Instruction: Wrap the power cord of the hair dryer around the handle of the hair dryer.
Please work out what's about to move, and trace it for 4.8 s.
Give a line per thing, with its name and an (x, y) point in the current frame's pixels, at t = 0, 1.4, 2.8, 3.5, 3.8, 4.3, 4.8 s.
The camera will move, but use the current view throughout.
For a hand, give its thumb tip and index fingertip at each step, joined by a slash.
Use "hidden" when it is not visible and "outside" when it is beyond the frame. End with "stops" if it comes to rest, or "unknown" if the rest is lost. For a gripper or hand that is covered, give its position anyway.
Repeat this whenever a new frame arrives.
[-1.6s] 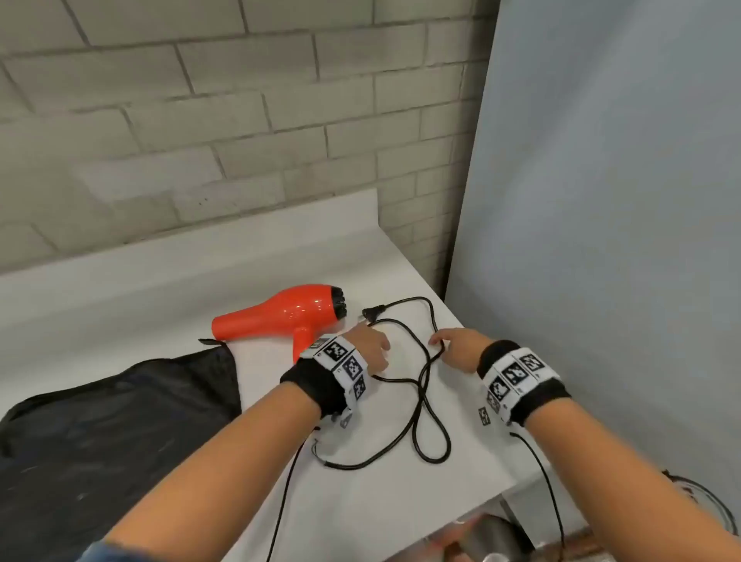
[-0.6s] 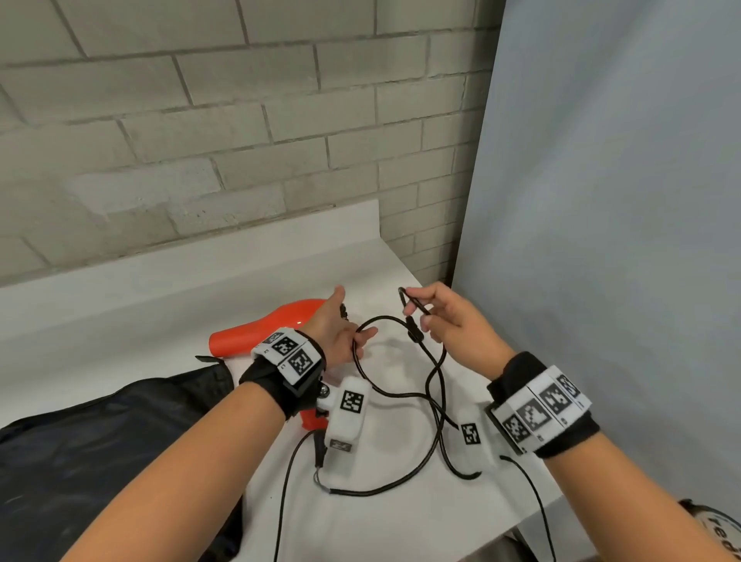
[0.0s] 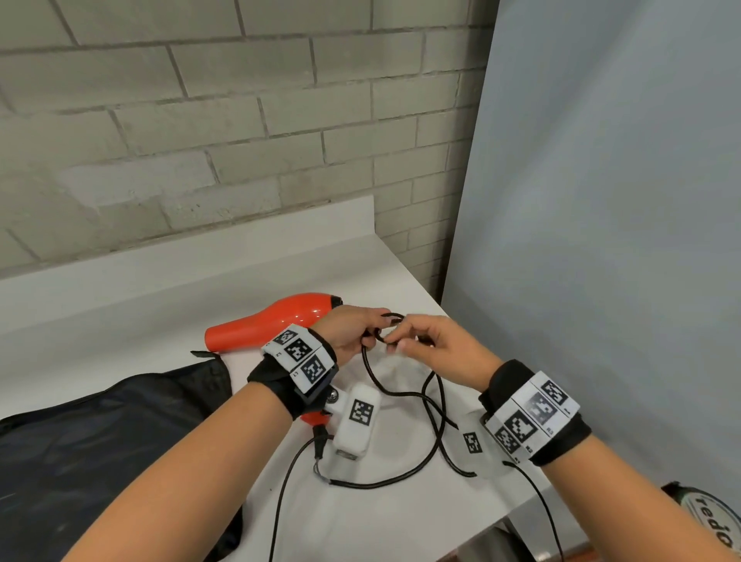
black power cord with plug: (419, 396) (404, 391) (392, 380) (370, 402) (361, 398) (390, 361) (399, 388)
left hand: (391, 326)/(396, 322) (367, 319)/(379, 310) (375, 336)/(365, 308) (352, 317)/(352, 336) (346, 305)/(355, 324) (348, 202)/(361, 203) (412, 402)/(416, 397)
right hand: (395, 340)/(386, 340) (405, 330)/(374, 315) (491, 350)/(495, 368) (394, 320)/(380, 314) (372, 324)/(369, 328) (482, 355)/(473, 357) (414, 364)/(402, 367)

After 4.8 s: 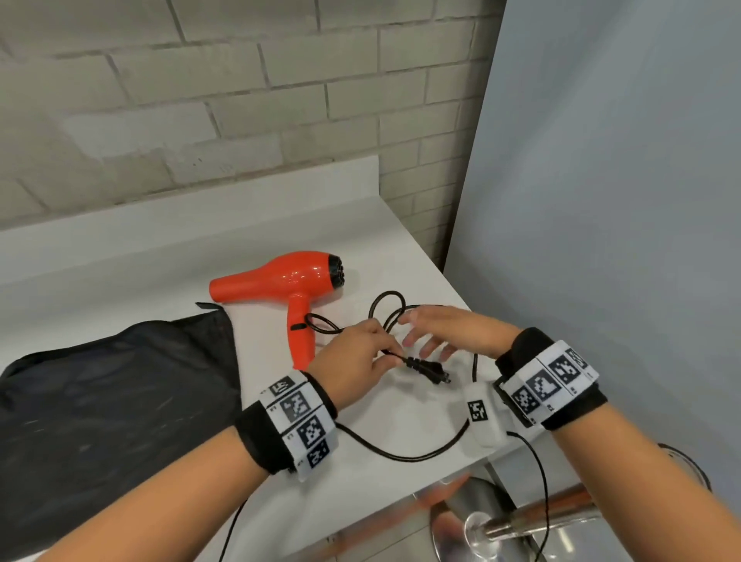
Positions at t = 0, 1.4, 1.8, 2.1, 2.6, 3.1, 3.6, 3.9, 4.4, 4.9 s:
orange hair dryer: (292, 279) (292, 279) (282, 279) (303, 259) (305, 329) (302, 312) (316, 316) (319, 313) (315, 319) (314, 316)
black power cord with plug: (389, 342) (388, 345) (389, 318) (376, 349) (352, 350) (365, 310) (365, 305) (348, 288) (363, 303) (355, 292)
left hand: (401, 355)/(405, 350) (295, 363)/(325, 352) (316, 342)/(342, 316) (339, 295)/(349, 275) (336, 246)/(328, 233) (316, 229)/(305, 166) (306, 135)/(317, 169) (309, 144)/(334, 142) (313, 137)/(362, 172) (325, 148)/(344, 176)
right hand: (403, 319)/(394, 322) (434, 314)/(422, 302) (317, 350)/(326, 322) (323, 273)/(341, 258) (317, 287)/(317, 285) (364, 185)/(356, 191) (353, 146)/(344, 141) (333, 256)/(320, 228) (333, 171)/(333, 172) (349, 143)/(333, 157)

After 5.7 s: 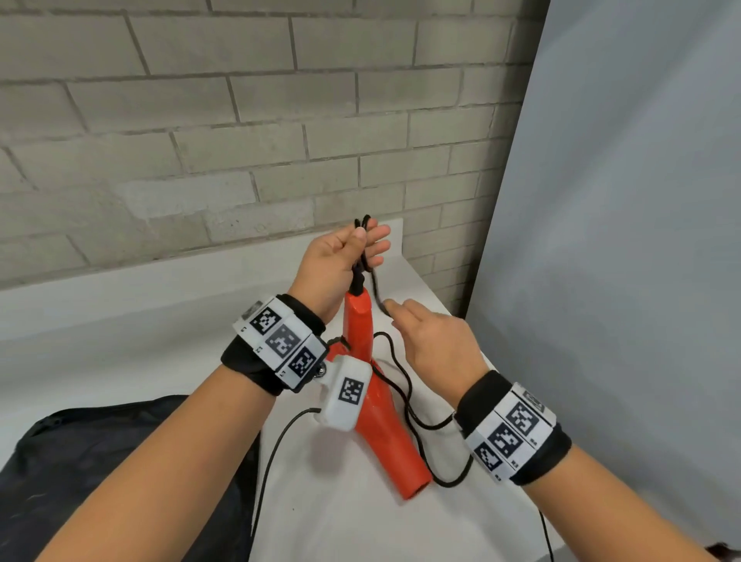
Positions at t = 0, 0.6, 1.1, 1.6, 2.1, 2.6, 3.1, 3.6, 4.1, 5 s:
black power cord with plug: (397, 359) (401, 376) (401, 375) (399, 372) (384, 338) (407, 352) (416, 368) (410, 370) (422, 352) (401, 354)
left hand: (362, 230)/(376, 220) (384, 239)/(400, 275) (369, 234)/(398, 262) (357, 229)/(387, 246) (351, 232)/(378, 226) (371, 223)/(408, 276) (361, 232)/(380, 266) (373, 260)/(383, 251) (362, 257)/(377, 267) (367, 257)/(381, 259)
right hand: (399, 339)/(384, 309) (392, 242)/(381, 258) (396, 244)/(382, 248) (409, 245)/(388, 236) (401, 346)/(373, 292) (400, 261)/(381, 243) (382, 256)/(369, 242) (393, 239)/(390, 253) (429, 249)/(404, 250) (515, 383)/(505, 374)

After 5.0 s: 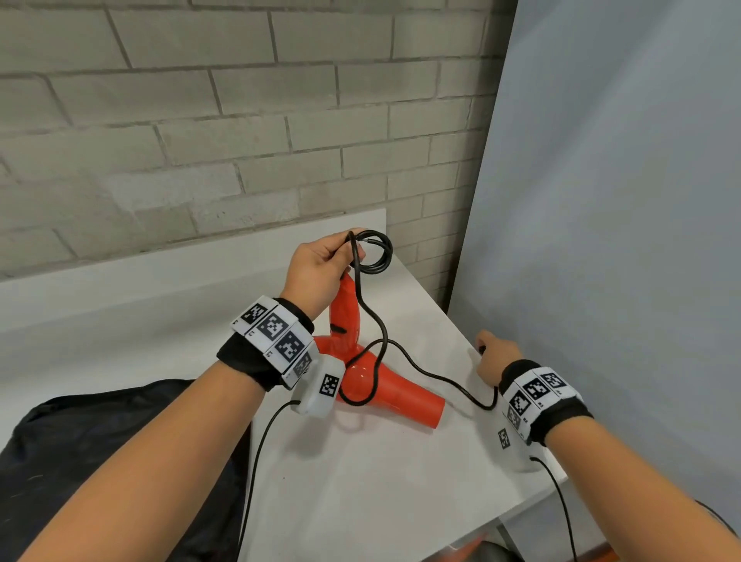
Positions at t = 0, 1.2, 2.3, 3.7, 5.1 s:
orange hair dryer: (366, 379) (359, 372) (357, 372) (340, 378) (344, 382)
black power cord with plug: (382, 334) (367, 340) (357, 280) (350, 286) (352, 285)
left hand: (347, 241)/(361, 244) (363, 251)/(378, 230) (348, 244)/(366, 242) (323, 256)/(341, 250) (339, 248)/(358, 257)
right hand: (490, 359)/(480, 351) (374, 252)/(384, 208) (431, 329)/(425, 317) (425, 310)/(427, 310) (365, 269)/(351, 274)

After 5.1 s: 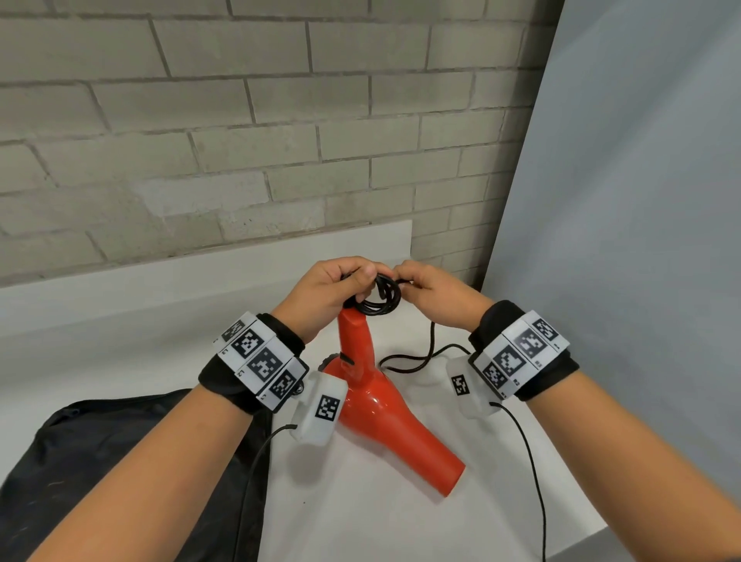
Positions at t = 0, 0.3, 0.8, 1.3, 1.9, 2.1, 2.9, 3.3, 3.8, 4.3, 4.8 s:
black power cord with plug: (384, 301) (388, 305) (386, 282) (369, 272) (369, 272) (367, 278) (374, 274) (374, 292) (373, 290) (388, 278) (378, 283)
left hand: (374, 263)/(394, 272) (384, 281)/(404, 287) (384, 271)/(404, 259) (350, 254)/(365, 243) (350, 253)/(366, 251) (352, 253)/(367, 250) (366, 255)/(383, 262) (372, 260)/(387, 266) (369, 257)/(382, 267) (371, 257)/(386, 251) (370, 254)/(382, 251)
right hand: (397, 284)/(382, 289) (391, 252)/(393, 265) (396, 229)/(394, 241) (412, 309)/(413, 320) (443, 256)/(425, 261) (420, 284)/(407, 286) (397, 227)/(391, 204) (390, 369)/(377, 361) (466, 296)/(464, 300) (422, 280)/(442, 274) (396, 282)/(417, 296)

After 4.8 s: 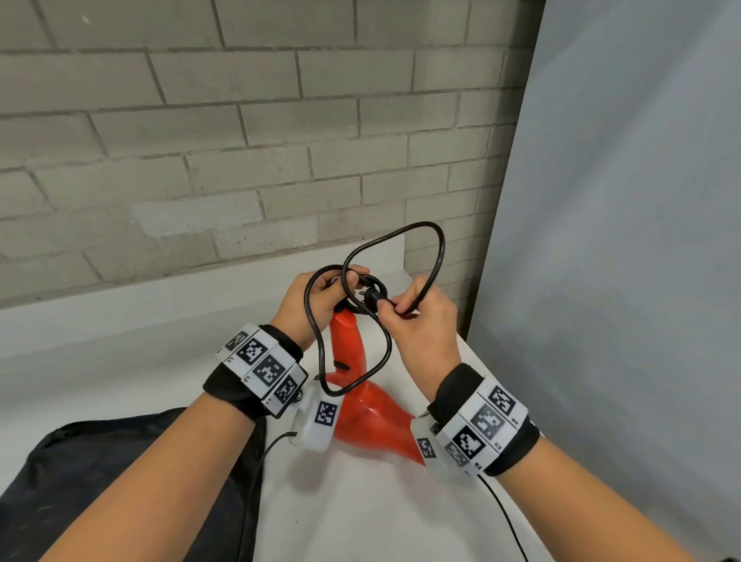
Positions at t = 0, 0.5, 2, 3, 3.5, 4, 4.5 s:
orange hair dryer: (366, 414) (365, 416) (371, 418) (372, 420) (376, 422) (379, 427) (376, 440)
black power cord with plug: (366, 298) (366, 300) (367, 313) (364, 323) (371, 319) (371, 325) (376, 317)
left hand: (357, 270)/(369, 267) (353, 271)/(366, 266) (374, 287)/(379, 276) (370, 291)/(374, 276) (377, 293)/(382, 281) (380, 300)/(387, 289) (381, 298)/(389, 292)
right hand: (383, 296)/(403, 310) (368, 299)/(394, 303) (365, 325)/(379, 296) (378, 305)/(377, 283) (381, 297)/(367, 280) (415, 273)/(409, 265) (457, 365)/(468, 367)

